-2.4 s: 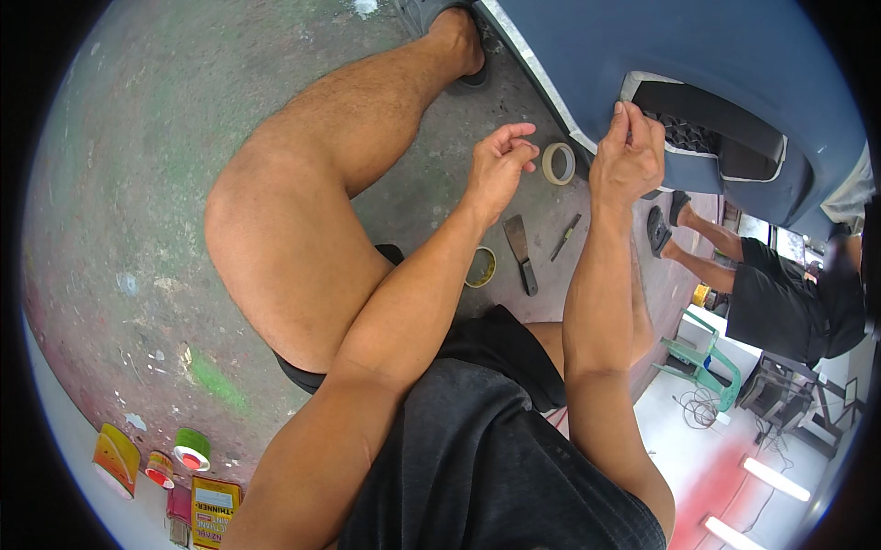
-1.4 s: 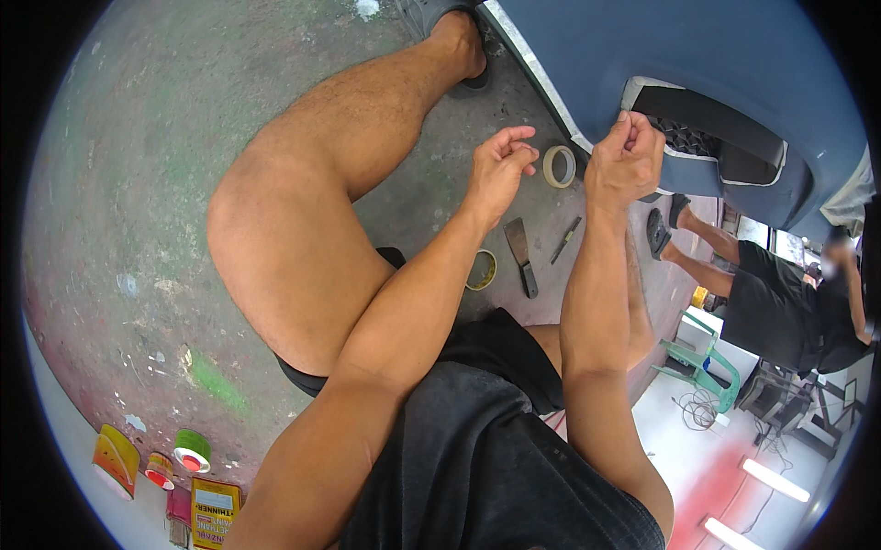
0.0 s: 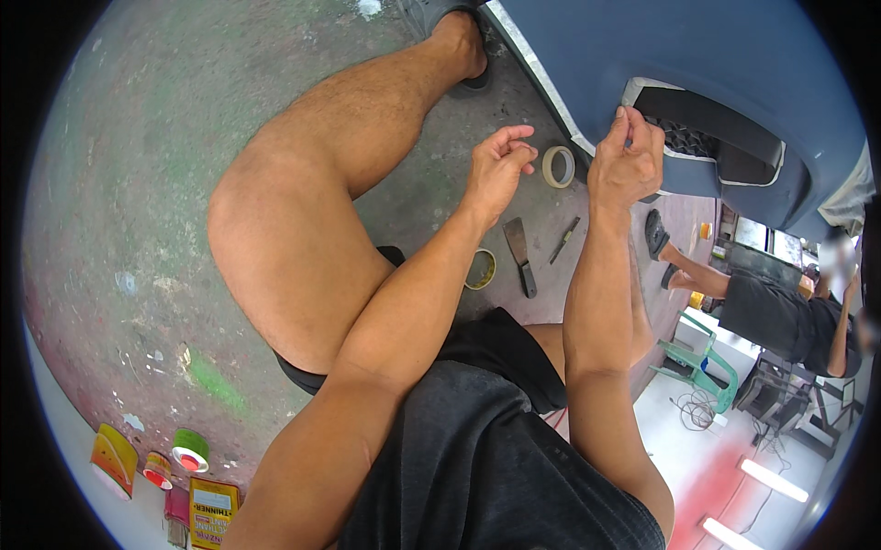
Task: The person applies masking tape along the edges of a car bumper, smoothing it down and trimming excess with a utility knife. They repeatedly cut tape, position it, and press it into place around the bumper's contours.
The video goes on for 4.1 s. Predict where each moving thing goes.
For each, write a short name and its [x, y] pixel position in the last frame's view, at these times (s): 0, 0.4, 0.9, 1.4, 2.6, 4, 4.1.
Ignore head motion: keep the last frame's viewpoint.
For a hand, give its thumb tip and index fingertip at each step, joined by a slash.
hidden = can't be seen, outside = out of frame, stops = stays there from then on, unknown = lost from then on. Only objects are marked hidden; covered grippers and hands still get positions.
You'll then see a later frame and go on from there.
left hand: [532, 152]/[533, 133] [577, 159]/[585, 128] [592, 165]/[613, 109] [607, 162]/[610, 108] [620, 149]/[611, 99] [570, 140]/[562, 92] [569, 137]/[560, 90]
right hand: [621, 113]/[625, 111] [623, 118]/[623, 110] [624, 120]/[622, 111] [621, 119]/[621, 109] [614, 126]/[630, 126] [619, 107]/[662, 123] [641, 118]/[673, 140]

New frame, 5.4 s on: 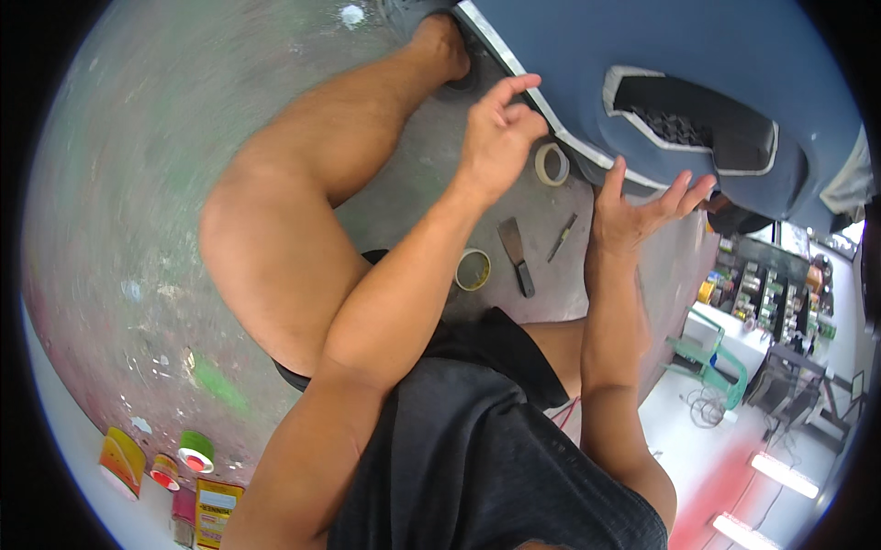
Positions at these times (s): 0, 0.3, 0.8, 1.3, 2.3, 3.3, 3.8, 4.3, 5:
putty knife with black handle: [516, 256] [519, 251] [539, 231] [621, 137] [617, 132] [617, 132] [615, 131] [614, 125] [584, 218]
left hand: [535, 119]/[532, 80] [454, 70]/[455, 55] [456, 77]/[457, 62] [459, 82]/[457, 66] [462, 83]/[465, 71] [466, 88]/[466, 72] [466, 86]/[467, 73] [470, 90]/[471, 76] [499, 109]/[499, 87]
right hand: [622, 162]/[679, 161] [519, 250]/[527, 239] [530, 240]/[535, 226] [598, 141]/[605, 141] [603, 142]/[608, 145] [606, 143]/[609, 147] [604, 143]/[608, 146] [603, 137]/[607, 140] [579, 226]/[586, 235]

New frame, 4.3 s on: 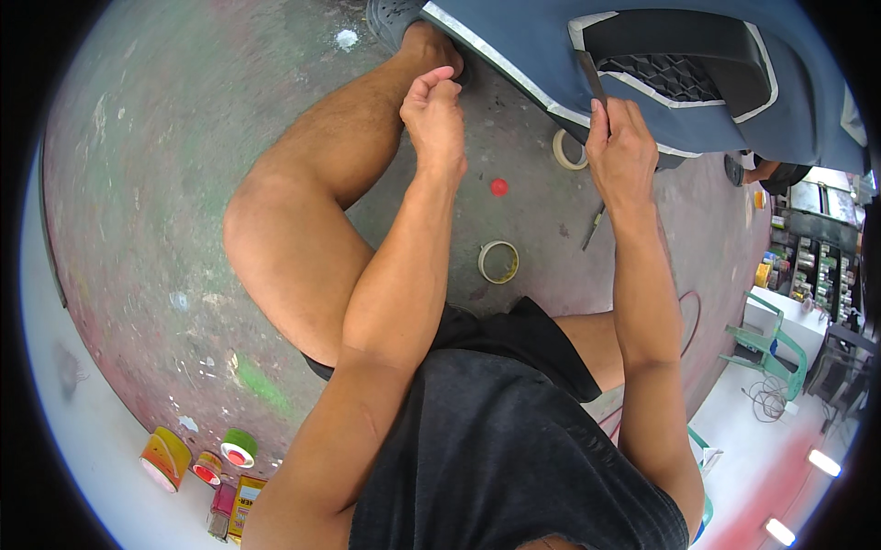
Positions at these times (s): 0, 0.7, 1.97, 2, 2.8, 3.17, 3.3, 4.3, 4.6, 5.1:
putty knife with black handle: [596, 87] [595, 193] [577, 239] stops
thin masking tape roll with yellow core: [498, 263] [498, 263] [498, 263] [498, 263] [498, 263] [498, 263] [498, 263] [475, 260] [525, 212] [629, 214]
left hand: [455, 85]/[454, 72] [485, 97]/[482, 77] [566, 107]/[591, 74] [565, 105]/[593, 73] [439, 42]/[443, 24] [397, 44]/[384, 24] [388, 46]/[371, 27] [466, 247]/[456, 233] [496, 198]/[478, 199] [597, 204]/[599, 180]
right hand: [595, 104]/[601, 108] [594, 204]/[604, 212] [610, 141]/[617, 127] [607, 140]/[614, 126] [587, 112]/[591, 104] [586, 97]/[587, 90] [587, 99]/[588, 93] [585, 163]/[592, 146] [502, 243]/[500, 218] [593, 237]/[596, 218]

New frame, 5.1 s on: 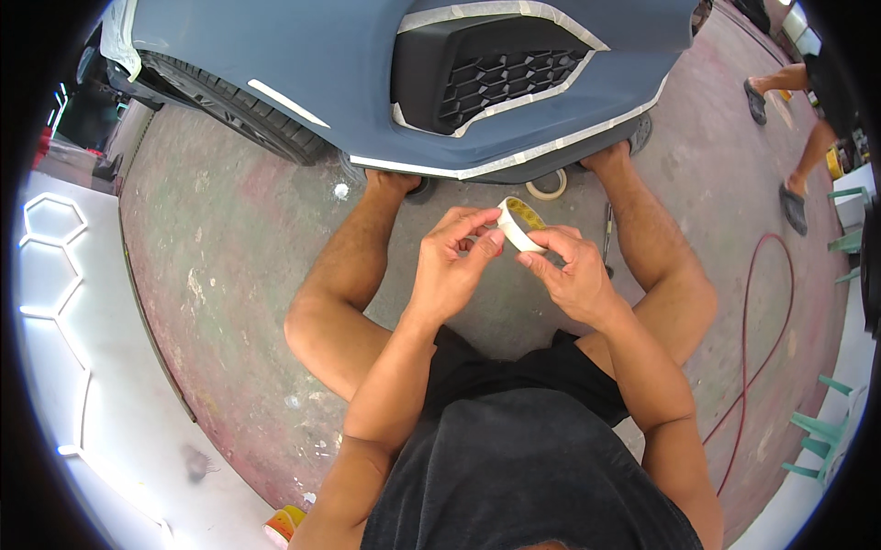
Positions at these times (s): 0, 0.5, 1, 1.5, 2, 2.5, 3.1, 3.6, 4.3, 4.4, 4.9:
thin masking tape roll with yellow core: [523, 225] [519, 226] [493, 228] [490, 221] [474, 240] [507, 295] [452, 208] stops
short strip of masking tape: hidden [484, 225] [455, 218] [450, 220] [443, 248] [415, 209] [432, 207] [414, 187] [406, 157] [416, 148] [400, 143]
left hand: [498, 233]/[499, 212] [485, 225]/[478, 225] [432, 206]/[430, 212] [469, 223]/[433, 218] [451, 235]/[423, 238] [416, 207]/[399, 201] [433, 195]/[435, 205] [408, 159]/[411, 169] [408, 156]/[386, 167] [394, 167]/[384, 182] [407, 144]/[394, 150]
right hand: [521, 259]/[524, 241] [512, 252]/[506, 226] [496, 241]/[482, 189] [500, 242]/[481, 178] [477, 238]/[469, 241] [484, 307]/[482, 293] [446, 215]/[443, 214] [426, 199]/[427, 195] [426, 166]/[431, 156] [435, 158]/[443, 147] [424, 168]/[436, 148]

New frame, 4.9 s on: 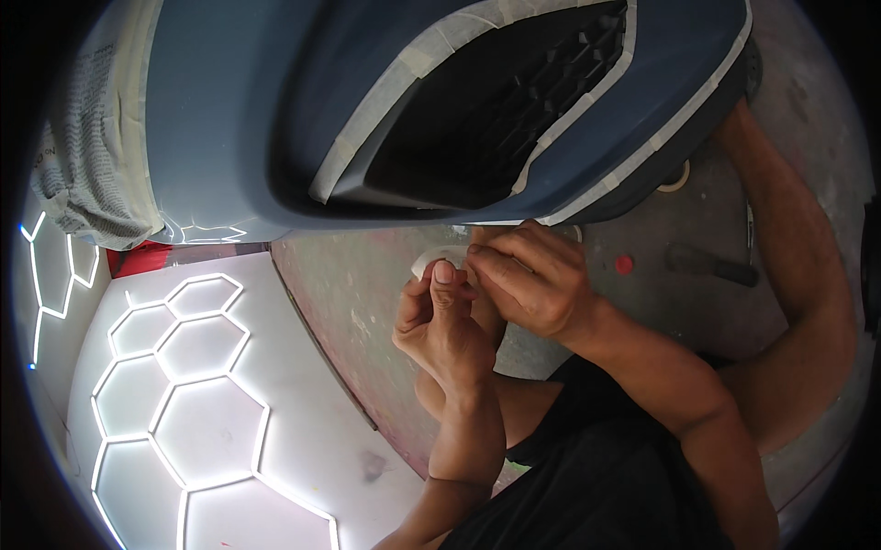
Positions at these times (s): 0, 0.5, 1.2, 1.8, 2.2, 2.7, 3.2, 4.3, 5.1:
short strip of masking tape: [438, 257] [417, 228] [397, 219] [391, 226] [396, 224] [401, 223] stops
left hand: [440, 265]/[441, 257] [407, 237]/[401, 238] [392, 226]/[388, 232] [365, 231]/[367, 237] [369, 228]/[368, 239] [374, 224]/[375, 237] [378, 228]/[378, 237] stops
right hand: [480, 267]/[480, 249] [461, 255]/[451, 235] [430, 244]/[422, 224] [427, 240]/[425, 221] [424, 236]/[424, 212] [425, 232]/[428, 215] [427, 236]/[429, 210] [427, 234]/[429, 215] [427, 231]/[431, 218]

